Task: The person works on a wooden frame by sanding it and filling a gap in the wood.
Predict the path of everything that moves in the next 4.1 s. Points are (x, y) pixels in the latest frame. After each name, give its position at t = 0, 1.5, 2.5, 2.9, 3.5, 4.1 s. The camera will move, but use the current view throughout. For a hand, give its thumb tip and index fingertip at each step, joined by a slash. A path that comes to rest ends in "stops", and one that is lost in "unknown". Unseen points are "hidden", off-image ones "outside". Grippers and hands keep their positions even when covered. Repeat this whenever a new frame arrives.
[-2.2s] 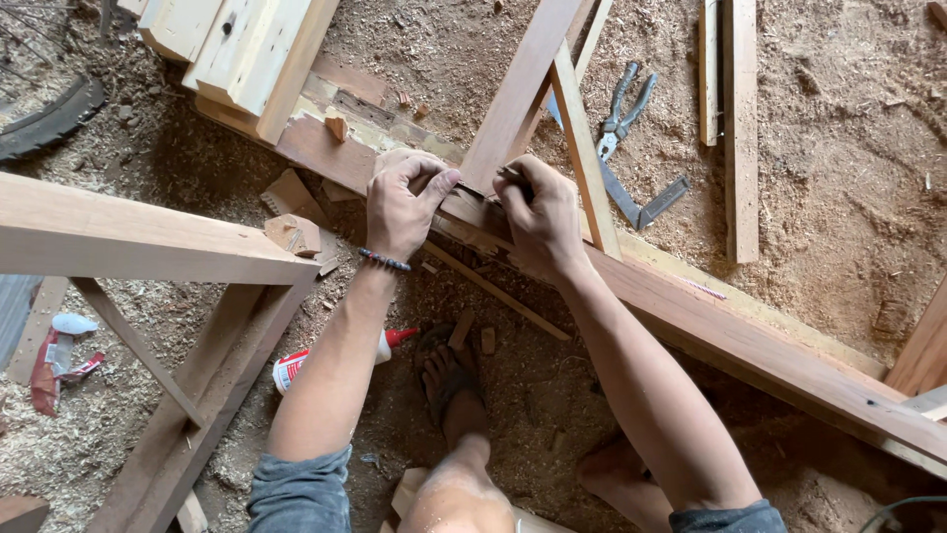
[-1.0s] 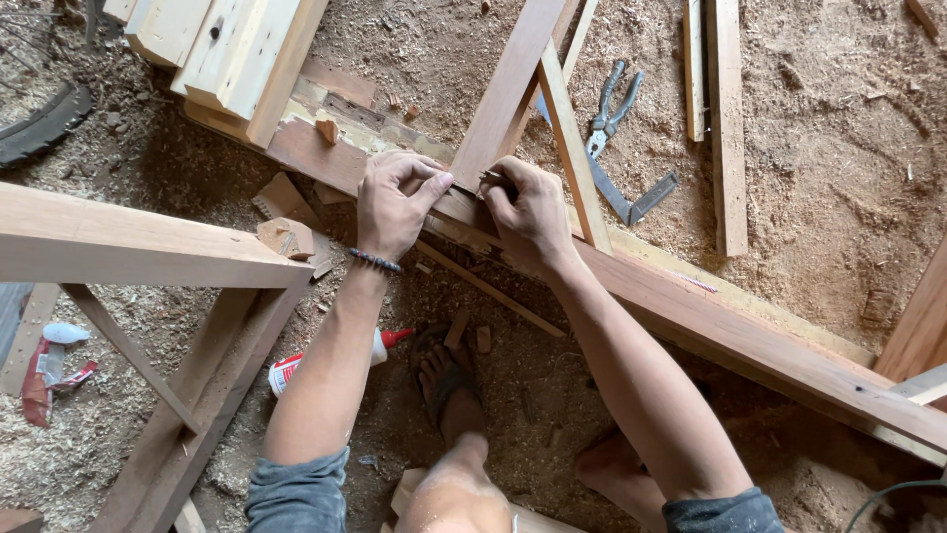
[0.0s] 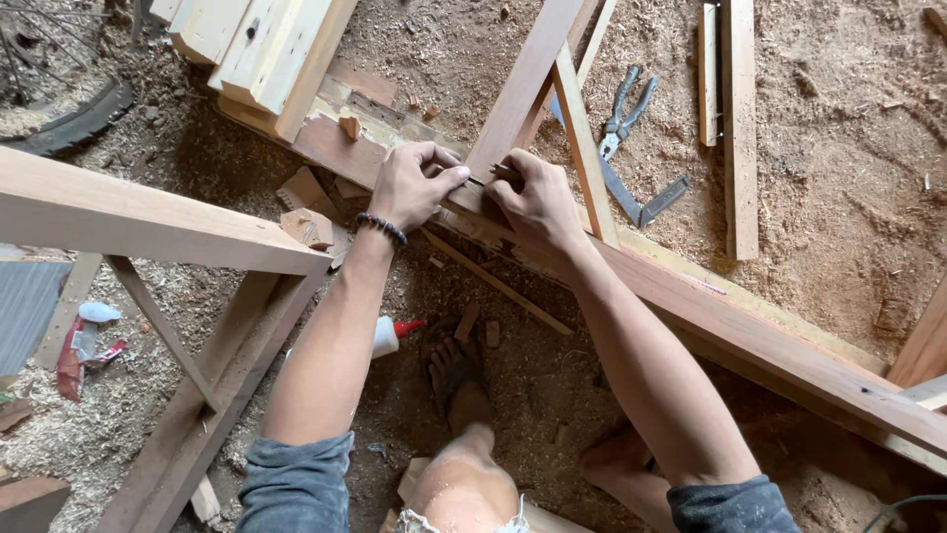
right hand: (498, 185)/(499, 181) (506, 179)/(506, 177) (496, 181)/(498, 181) (494, 183)/(497, 181) (492, 184)/(496, 181) (514, 173)/(511, 176)

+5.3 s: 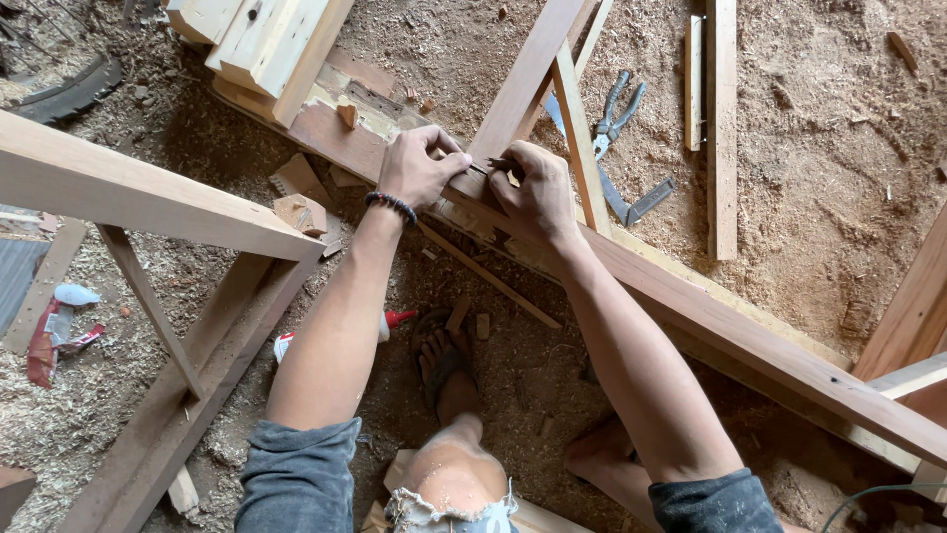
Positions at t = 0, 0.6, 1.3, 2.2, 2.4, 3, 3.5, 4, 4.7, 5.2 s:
left hand: (466, 162)/(463, 158) (461, 160)/(464, 154) (445, 243)/(441, 228) (495, 332)/(499, 309) (499, 311)/(499, 300) (448, 190)/(446, 177) (459, 185)/(456, 163) (460, 189)/(459, 169) (458, 191)/(459, 170) (462, 199)/(460, 169)
right hand: (496, 170)/(502, 169) (515, 168)/(511, 178) (505, 313)/(507, 302) (518, 337)/(515, 319) (520, 318)/(515, 308) (472, 201)/(470, 196) (469, 164)/(462, 153) (480, 156)/(476, 152) (515, 175)/(505, 164) (472, 230)/(486, 173)

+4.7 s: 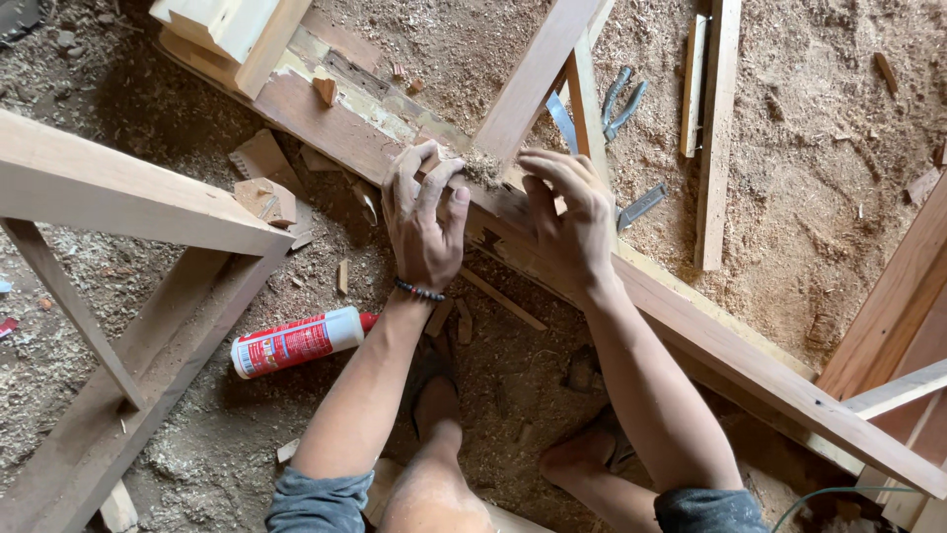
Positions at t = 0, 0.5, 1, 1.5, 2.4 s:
left hand: (462, 189)/(462, 164) (468, 199)/(465, 163) (478, 211)/(475, 170) stops
right hand: (529, 176)/(519, 163) (475, 233)/(497, 172) (483, 228)/(489, 171) (495, 174)/(505, 177) (491, 236)/(482, 199)

